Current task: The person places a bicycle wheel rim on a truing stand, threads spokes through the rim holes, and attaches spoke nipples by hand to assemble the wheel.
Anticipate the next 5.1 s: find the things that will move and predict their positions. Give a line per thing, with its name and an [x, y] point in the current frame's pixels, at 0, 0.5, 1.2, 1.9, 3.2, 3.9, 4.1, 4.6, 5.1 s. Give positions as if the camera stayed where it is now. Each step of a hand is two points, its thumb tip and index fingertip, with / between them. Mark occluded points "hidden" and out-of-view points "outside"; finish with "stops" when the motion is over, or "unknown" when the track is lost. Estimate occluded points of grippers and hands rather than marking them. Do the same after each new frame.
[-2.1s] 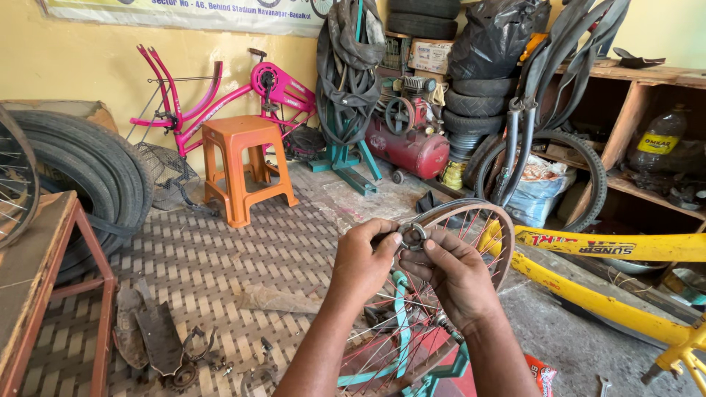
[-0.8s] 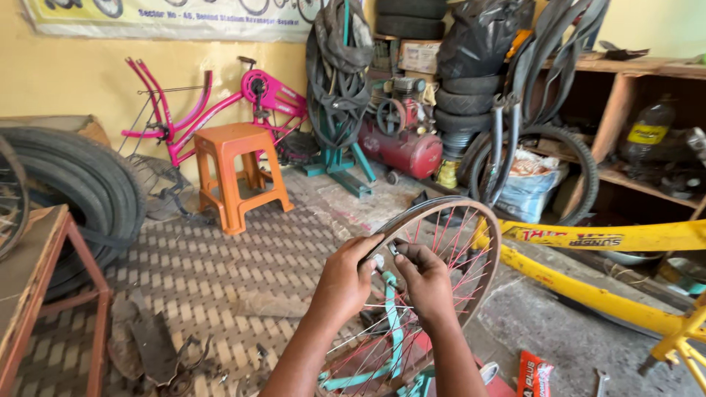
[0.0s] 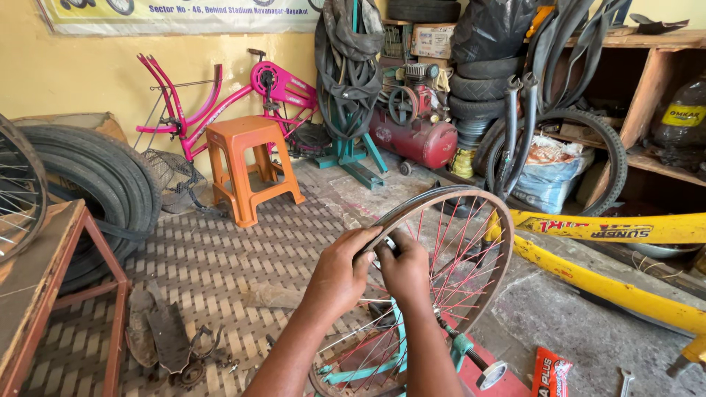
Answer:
rusty bicycle wheel with red spokes: [415, 293] [405, 293] [405, 300] [402, 293] [402, 298] [400, 292] [400, 294] [405, 299] [394, 298]

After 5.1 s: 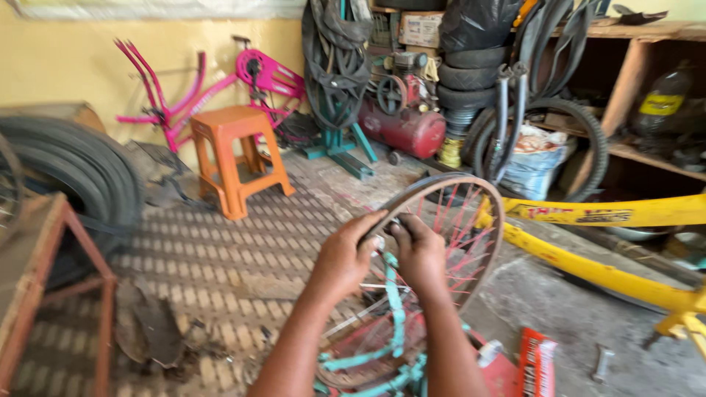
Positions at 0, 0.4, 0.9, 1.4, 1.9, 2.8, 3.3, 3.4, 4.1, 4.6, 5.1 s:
rusty bicycle wheel with red spokes: [410, 281] [417, 278] [418, 275] [420, 282] [418, 283] [421, 276] [424, 275] [422, 272] [422, 279] [431, 277] [431, 276]

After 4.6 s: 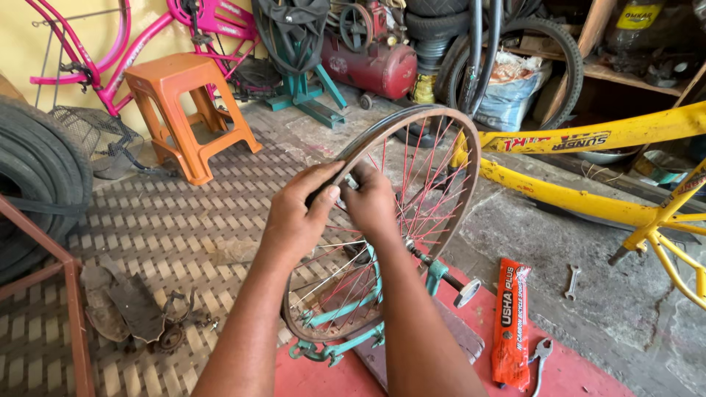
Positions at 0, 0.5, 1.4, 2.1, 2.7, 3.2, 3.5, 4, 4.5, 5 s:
rusty bicycle wheel with red spokes: [383, 224] [384, 223] [373, 227] [372, 225] [372, 228] [398, 197] [412, 223] [408, 207] [413, 203] [411, 212]
round metal spoke wrench: [351, 181] [355, 176] [348, 181] [351, 176] [443, 165] [518, 215] [525, 221] [466, 297] [440, 338] [435, 330]
teal truing stand with base: [384, 309] [384, 309] [384, 309] [384, 309] [375, 312] [408, 283] [424, 303] [407, 300] [392, 282] [377, 287]
left hand: [333, 188]/[337, 162] [332, 189]/[338, 162] [329, 189]/[320, 146] [329, 189]/[315, 145] [332, 185]/[320, 166] [385, 174]/[372, 172] [402, 171]/[413, 181] [392, 331]/[384, 308] [385, 354]/[369, 318] [400, 367]/[392, 333]
right hand: [338, 181]/[338, 165] [344, 179]/[357, 171] [338, 180]/[341, 164] [335, 183]/[349, 170] [445, 165]/[449, 158] [526, 212]/[524, 214] [533, 218]/[528, 221] [467, 292]/[471, 294] [438, 346]/[437, 336] [422, 339]/[421, 318]

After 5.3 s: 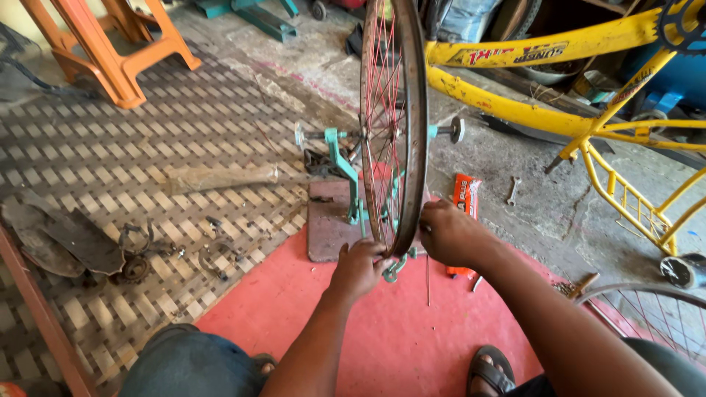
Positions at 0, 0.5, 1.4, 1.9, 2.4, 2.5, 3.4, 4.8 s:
rusty bicycle wheel with red spokes: [393, 127] [387, 124] [383, 127] [419, 110] [421, 111] [421, 109] [404, 119] [405, 120]
round metal spoke wrench: [425, 226] [446, 183] [357, 109] [353, 93] [356, 90] [356, 89] [358, 97] [324, 85]
teal truing stand with base: [370, 207] [396, 211] [391, 214] [420, 200] [420, 200] [420, 200] [420, 200] [414, 207]
left hand: [392, 264]/[386, 250] [367, 243]/[361, 242] [330, 82]/[334, 106] [368, 90]/[364, 62] [368, 90]/[360, 66] [367, 88]/[361, 63] [363, 97]/[353, 98] [327, 76]/[312, 50]
right hand: [423, 230]/[419, 227] [454, 188]/[435, 178] [362, 116]/[364, 104] [351, 101]/[352, 94] [357, 99]/[354, 87] [354, 100]/[355, 90] [367, 97]/[366, 89] [330, 93]/[316, 86]

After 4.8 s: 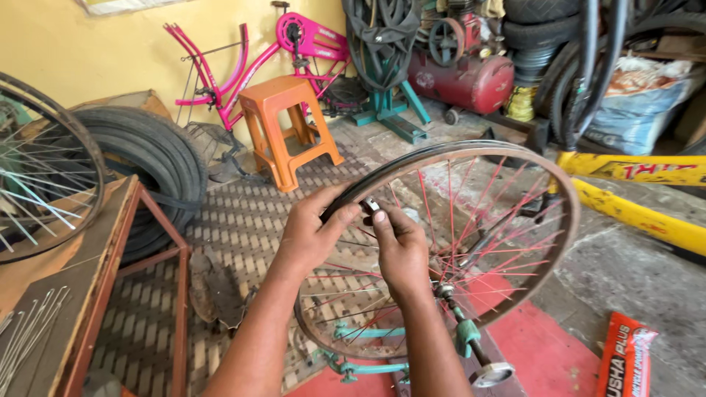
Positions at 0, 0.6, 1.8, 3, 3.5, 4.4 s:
round metal spoke wrench: [371, 207] [366, 210] [375, 209] [385, 199] [385, 206] [388, 208]
left hand: [358, 207]/[354, 184] [359, 208]/[356, 187] [360, 202]/[365, 184] [374, 195]/[364, 168] [374, 196]/[372, 173] [374, 198]/[370, 171]
right hand: [373, 216]/[365, 207] [361, 218]/[377, 192] [355, 217]/[386, 189] [382, 209]/[394, 188] [400, 202]/[407, 197] [398, 206]/[405, 200]

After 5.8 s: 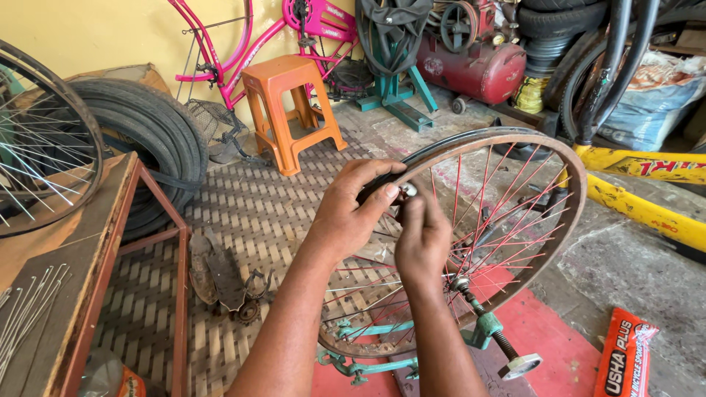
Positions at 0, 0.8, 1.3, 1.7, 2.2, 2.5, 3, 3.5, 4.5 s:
rusty bicycle wheel with red spokes: [452, 245] [452, 245] [452, 243] [452, 245] [445, 251] [428, 255] [402, 257] stops
round metal spoke wrench: [407, 192] [403, 194] [406, 194] [401, 195] [402, 198] [398, 201] [400, 190] [391, 198] [397, 189]
teal truing stand with base: [446, 342] [446, 342] [446, 342] [446, 342] [446, 342] [426, 352] [401, 353] [394, 351] [394, 351]
left hand: [392, 189]/[397, 167] [391, 191]/[398, 169] [390, 191]/[397, 169] [386, 184]/[394, 170] [380, 182]/[394, 171] [378, 185]/[385, 174] [373, 181]/[377, 170] [370, 183]/[373, 174] [377, 182]/[380, 172]
right hand: [404, 196]/[406, 176] [387, 204]/[411, 176] [405, 195]/[397, 183] [410, 193]/[406, 175] [412, 198]/[408, 185] [410, 202]/[413, 196] [401, 191]/[411, 190] [385, 200]/[394, 201] [397, 195]/[404, 194]

